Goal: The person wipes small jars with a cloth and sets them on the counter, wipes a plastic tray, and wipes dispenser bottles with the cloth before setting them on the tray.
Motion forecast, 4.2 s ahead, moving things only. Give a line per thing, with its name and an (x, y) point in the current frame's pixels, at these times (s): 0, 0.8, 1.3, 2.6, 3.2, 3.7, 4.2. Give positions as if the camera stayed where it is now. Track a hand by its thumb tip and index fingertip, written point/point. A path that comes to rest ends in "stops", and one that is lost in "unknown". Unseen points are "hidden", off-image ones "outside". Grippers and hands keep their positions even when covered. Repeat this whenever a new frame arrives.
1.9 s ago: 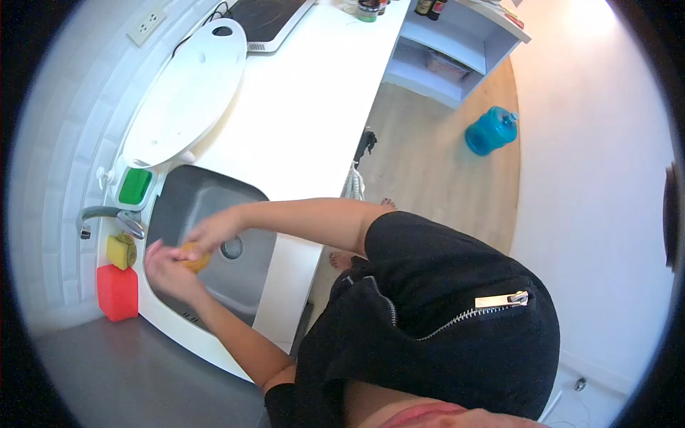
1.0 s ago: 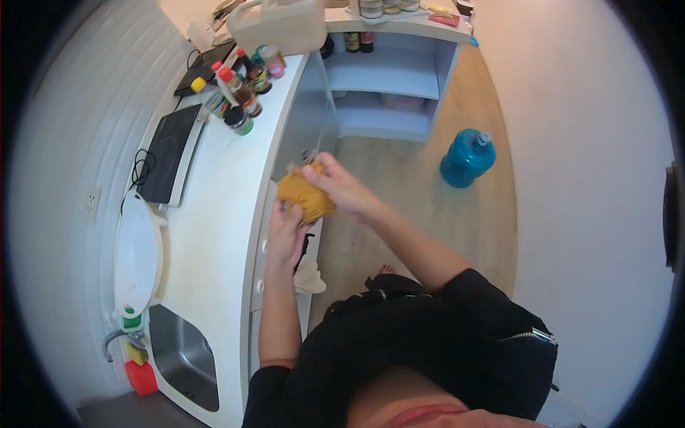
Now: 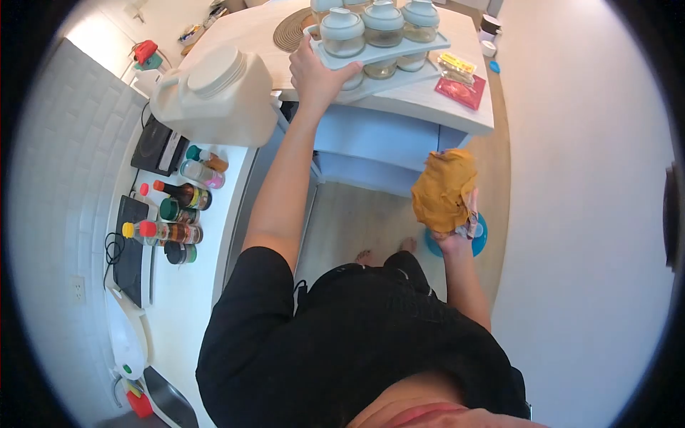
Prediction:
yellow and patterned cloth: (446, 193) (428, 45) (382, 83) (324, 185) (370, 177) (339, 202) (333, 201)
small glass jar with white lid: (342, 33) (363, 23) (360, 80) (280, 229) (286, 236) (294, 235) (272, 216)
left hand: (362, 67)/(307, 38) (379, 56)/(319, 28) (386, 123)/(328, 87) (345, 209)/(288, 180) (349, 225)/(290, 183) (359, 226)/(308, 182) (340, 217)/(288, 171)
right hand: (480, 190)/(451, 171) (454, 39)/(422, 24) (389, 107)/(382, 84) (336, 210)/(326, 183) (369, 165)/(368, 153) (328, 198)/(320, 179) (334, 204)/(314, 169)

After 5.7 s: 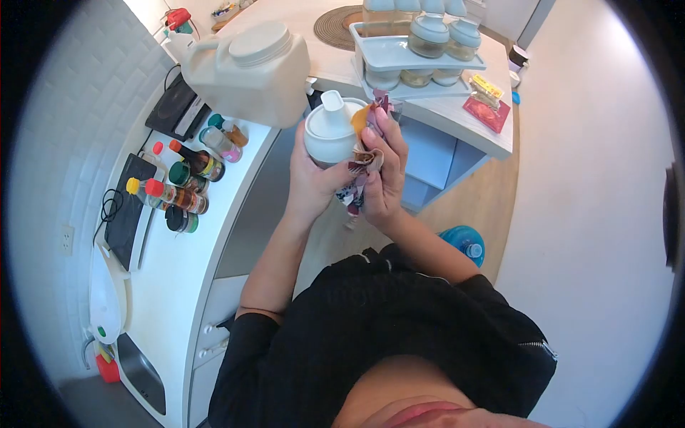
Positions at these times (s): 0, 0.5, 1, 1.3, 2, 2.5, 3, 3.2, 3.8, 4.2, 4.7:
yellow and patterned cloth: (366, 150) (405, 143) (429, 132) (409, 159) (407, 166) (314, 217) (332, 189) (348, 176) (435, 136) (491, 131) (502, 79)
small glass jar with white lid: (334, 132) (367, 129) (389, 144) (385, 129) (380, 135) (263, 176) (170, 273) stops
left hand: (365, 162)/(330, 112) (402, 167)/(344, 105) (395, 173)/(384, 108) (410, 159)/(366, 104) (402, 169)/(353, 111) (300, 192)/(231, 174) (178, 263)/(163, 284) (178, 265)/(163, 285) (366, 115)/(324, 80) (453, 58)/(411, 8) (456, 61)/(419, 16)
right hand: (366, 172)/(370, 124) (404, 144)/(411, 105) (412, 105)/(387, 91) (424, 114)/(386, 100) (420, 119)/(389, 116) (299, 160)/(284, 167) (343, 157)/(311, 169) (359, 149)/(324, 154) (458, 116)/(423, 107) (510, 120)/(484, 107) (521, 75)/(493, 59)

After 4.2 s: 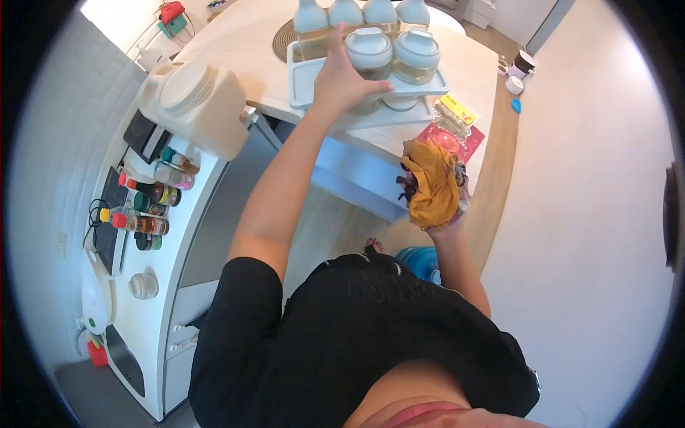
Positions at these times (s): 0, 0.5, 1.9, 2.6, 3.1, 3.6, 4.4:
yellow and patterned cloth: (432, 182) (448, 121) (222, 250) (214, 245) (239, 239) (221, 255) (212, 229)
small glass jar with white lid: (368, 53) (362, 67) (253, 248) (249, 244) (234, 231) (226, 231) (246, 249)
left hand: (391, 88)/(338, 26) (384, 98)/(335, 42) (260, 274)/(232, 224) (252, 278)/(216, 225) (245, 259)/(197, 220) (232, 257)/(194, 224) (245, 291)/(216, 224)
right hand: (462, 168)/(428, 152) (480, 115)/(441, 91) (213, 240)/(197, 238) (212, 238)/(203, 219) (235, 258)/(234, 238) (229, 270)/(210, 263) (215, 226)/(206, 226)

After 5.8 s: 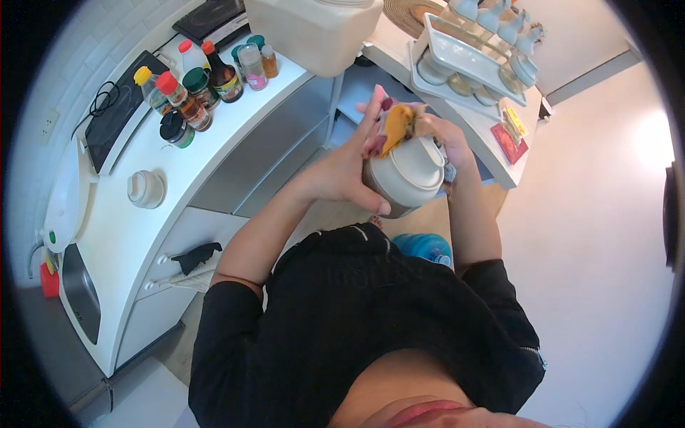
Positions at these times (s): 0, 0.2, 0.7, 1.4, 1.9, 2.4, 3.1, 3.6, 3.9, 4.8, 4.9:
yellow and patterned cloth: (396, 126) (383, 134) (400, 125) (358, 198) (291, 127) (321, 159) (380, 150) (392, 156) (417, 154) (536, 170) (543, 165)
small glass jar with white lid: (406, 173) (407, 171) (370, 110) (338, 145) (303, 159) (284, 137) (144, 210) (125, 222) (125, 219) (131, 217) (131, 217)
left hand: (389, 212)/(372, 87) (393, 212)/(369, 94) (398, 153)/(359, 86) (356, 183)/(297, 110) (323, 194)/(268, 126) (310, 165)/(251, 114) (171, 201)/(127, 224) (138, 212)/(114, 234) (141, 210)/(115, 229) (528, 96)/(522, 47) (528, 96)/(518, 45)
right hand: (423, 111)/(404, 121) (399, 123)/(385, 140) (397, 143)/(409, 99) (353, 119)/(326, 117) (307, 126)/(296, 115) (320, 162)/(317, 147) (394, 118)/(368, 117) (413, 133)/(391, 124) (442, 139)/(419, 126) (554, 170)/(539, 152) (559, 165)/(545, 146)

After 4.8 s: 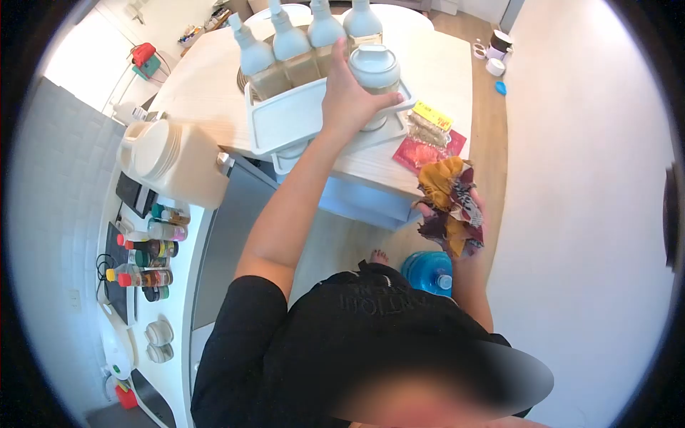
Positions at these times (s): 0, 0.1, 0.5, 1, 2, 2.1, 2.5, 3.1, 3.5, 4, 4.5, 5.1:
yellow and patterned cloth: (449, 205) (460, 190) (423, 89) (338, 190) (260, 295) (252, 304) (228, 317) (202, 342) (209, 331) (236, 328) (222, 318) (251, 304)
small glass jar with white lid: (374, 70) (377, 66) (383, 88) (299, 204) (202, 317) (197, 326) (193, 340) (208, 366) (204, 368) (186, 362) (179, 360) (173, 370)
left hand: (398, 98)/(340, 41) (400, 95)/(338, 41) (394, 121)/(350, 64) (339, 211)/(289, 161) (270, 290)/(209, 259) (263, 291)/(203, 266) (249, 306)/(201, 281) (257, 344)/(214, 294) (251, 355)/(219, 292) (254, 337)/(195, 287) (243, 321)/(190, 293) (231, 345)/(195, 290)
right hand: (479, 190)/(450, 170) (488, 175)/(457, 155) (425, 100)/(416, 65) (345, 195)/(334, 182) (261, 313)/(258, 284) (256, 318)/(249, 298) (241, 320)/(218, 314) (193, 341)/(199, 328) (204, 326)/(215, 328) (229, 334)/(235, 301) (223, 332)/(213, 326) (245, 295)/(244, 282)

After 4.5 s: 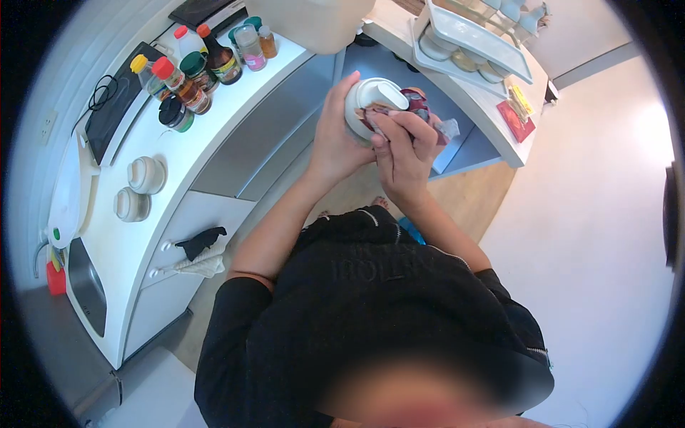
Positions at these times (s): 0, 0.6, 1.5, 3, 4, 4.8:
yellow and patterned cloth: (407, 112) (431, 121) (371, 99) (393, 136) (506, 128) (501, 46)
small glass jar with white lid: (375, 108) (369, 116) (344, 93) (120, 244) (125, 225) (125, 225)
left hand: (389, 142)/(353, 73) (379, 158)/(355, 77) (366, 120)/(328, 66) (129, 229)/(114, 255) (396, 73)/(390, 51) (438, 26)/(427, 19)
right hand: (368, 139)/(373, 120) (451, 103)/(443, 96) (393, 103)/(375, 76) (409, 106)/(387, 115) (526, 129)/(510, 112) (501, 46)/(501, 37)

